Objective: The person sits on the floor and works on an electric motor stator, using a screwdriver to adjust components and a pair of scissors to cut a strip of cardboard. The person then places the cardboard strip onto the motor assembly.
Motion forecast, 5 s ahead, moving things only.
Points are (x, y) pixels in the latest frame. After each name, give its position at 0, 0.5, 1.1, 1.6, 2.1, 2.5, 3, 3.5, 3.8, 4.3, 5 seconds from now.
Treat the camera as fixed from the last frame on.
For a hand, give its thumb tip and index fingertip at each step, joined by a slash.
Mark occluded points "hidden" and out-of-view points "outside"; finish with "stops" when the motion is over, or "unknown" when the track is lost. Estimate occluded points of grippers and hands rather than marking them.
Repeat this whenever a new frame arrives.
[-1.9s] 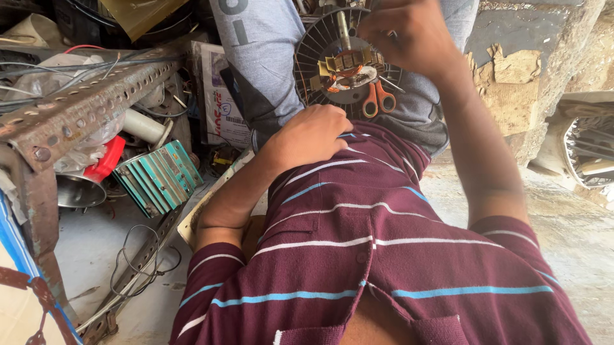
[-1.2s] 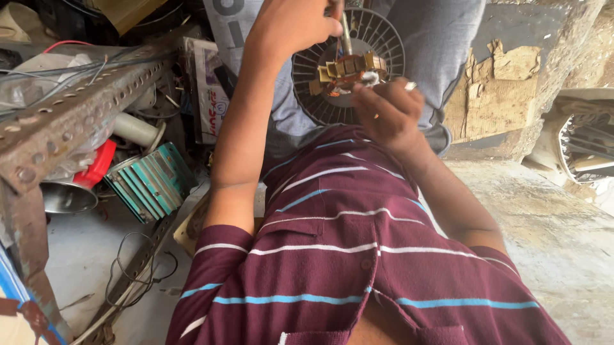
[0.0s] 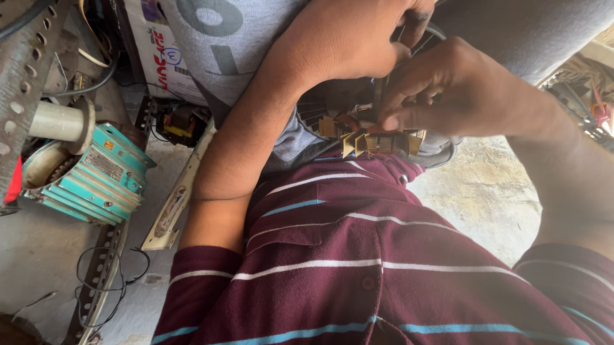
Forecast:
motor stator with copper windings and shaft: (378, 139) (378, 142) (378, 145) (377, 143) (379, 140) (378, 120) (381, 66) (357, 54) (374, 47) (382, 57) (396, 138)
left hand: (408, 59)/(410, 34) (400, 52)/(402, 43) (408, 54)/(399, 50) (411, 53)/(402, 47) (412, 43)/(412, 38) (410, 25)/(415, 20) outside outside outside outside (500, 37)/outside
right hand: (387, 128)/(382, 121) (392, 164)/(390, 126) (376, 164)/(393, 125) (364, 163)/(381, 123) (360, 165)/(378, 117) (372, 152)/(391, 99) (361, 140)/(400, 78) (342, 95)/(347, 72) (360, 87)/(357, 58) (358, 116)/(346, 81) (357, 147)/(352, 123)

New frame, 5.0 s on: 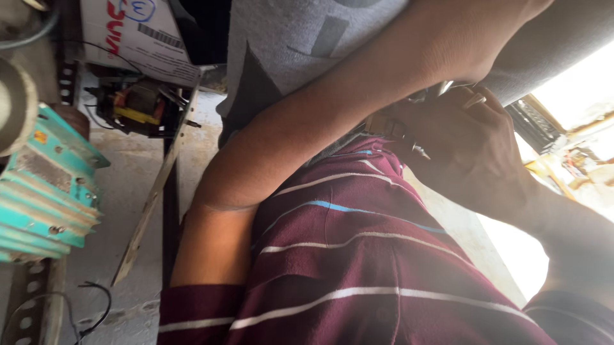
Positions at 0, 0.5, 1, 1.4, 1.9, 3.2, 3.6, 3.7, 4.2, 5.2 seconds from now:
motor stator with copper windings and shaft: (398, 129) (415, 133) (425, 123) (395, 95) (389, 35) (420, 37) (423, 61) (425, 52) (433, 39) (425, 60)
right hand: (388, 140)/(389, 116) (397, 141)/(404, 115) (406, 159)/(469, 104) (391, 126)/(425, 91) (447, 60)/(429, 22) (471, 62)/(459, 27) (482, 68)/(460, 35) (488, 34)/(469, 13) outside outside

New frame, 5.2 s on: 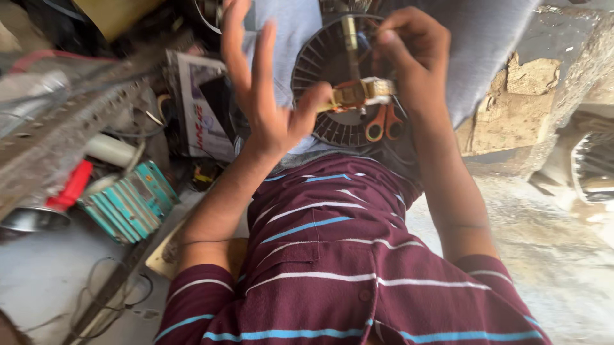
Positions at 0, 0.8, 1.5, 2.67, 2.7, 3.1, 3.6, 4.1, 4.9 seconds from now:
motor stator with copper windings and shaft: (358, 94) (389, 128) (395, 133) (371, 131) (370, 130) (368, 117) (369, 123) (365, 117) (362, 98)
left hand: (338, 94)/(285, 32) (371, 143)/(354, 108) (372, 166)/(369, 152) (388, 109)/(399, 87) (388, 108)/(399, 86) (366, 108)/(385, 83) (386, 104)/(400, 84) (379, 97)/(390, 88) (224, 38)/outside
right hand: (382, 31)/(381, 36) (395, 89)/(397, 94) (390, 95)/(395, 100) (437, 92)/(437, 98) (436, 91)/(436, 98) (422, 74)/(423, 84) (417, 76)/(418, 85) (412, 65)/(412, 72) (448, 102)/(477, 75)

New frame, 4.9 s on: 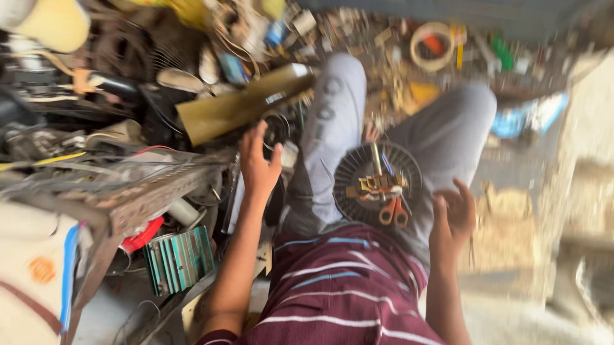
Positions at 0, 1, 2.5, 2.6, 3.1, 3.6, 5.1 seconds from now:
motor stator with copper windings and shaft: (382, 185) (382, 185) (382, 185) (382, 185) (382, 185) (375, 186) (368, 208)
left hand: (282, 147)/(265, 122) (285, 196)/(254, 180) (267, 189)/(253, 176) (277, 181)/(264, 168) (347, 167)/(331, 140) (351, 161)/(354, 139) (357, 157)/(359, 154)
right hand: (439, 197)/(456, 181) (474, 203)/(495, 182) (507, 206)/(525, 191) (501, 207)/(517, 193) (476, 207)/(490, 194) (406, 195)/(409, 174) (381, 170)/(381, 162)

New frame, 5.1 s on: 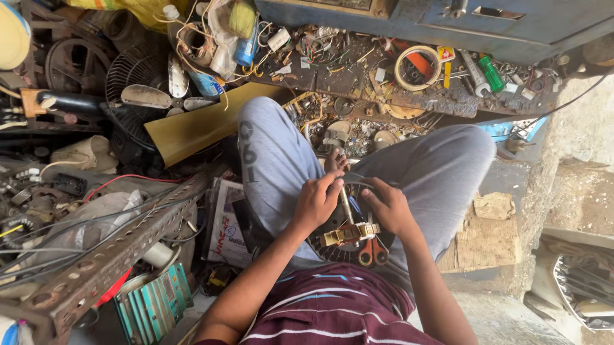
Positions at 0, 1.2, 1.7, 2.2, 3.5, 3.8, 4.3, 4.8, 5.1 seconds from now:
yellow printed cardboard sheet: (211, 123) (211, 123) (211, 123) (211, 123) (42, 269) (295, 119) (301, 186) (330, 166) (344, 179)
left hand: (340, 181)/(342, 176) (348, 242)/(347, 204) (346, 234)/(353, 230) (304, 173)/(304, 169) (171, 226)/(162, 239) outside/(73, 315) (255, 191)/(229, 157) (240, 192)/(238, 165) (265, 189)/(264, 163)
right hand: (365, 193)/(365, 182) (400, 228)/(380, 211) (400, 229)/(381, 217) (429, 203)/(418, 201) (298, 254)/(312, 208) (271, 210)/(264, 193) (363, 126)/(355, 109) (396, 181)/(407, 148) (402, 165)/(405, 131)

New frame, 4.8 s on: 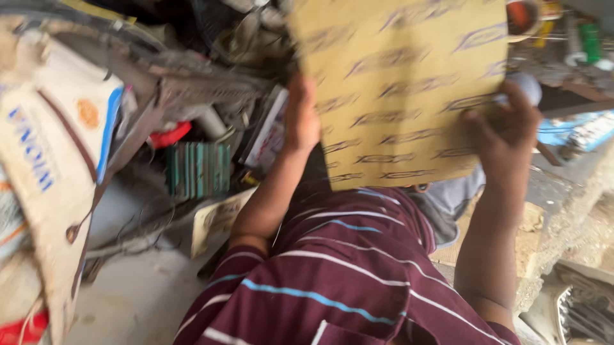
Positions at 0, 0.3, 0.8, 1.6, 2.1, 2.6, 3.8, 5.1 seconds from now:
yellow printed cardboard sheet: (403, 86) (412, 104) (438, 76) (431, 43) (412, 6) outside outside (323, 47)
left hand: (309, 87)/(313, 65) (338, 86)/(342, 64) (315, 71)/(305, 36) (289, 55)/(272, 30) (277, 60)/(269, 47) (266, 64)/(256, 47) (287, 53)/(278, 44) (265, 134)/(259, 122)
right hand: (465, 116)/(488, 84) (476, 101)/(492, 67) (545, 114)/(561, 91) outside unknown

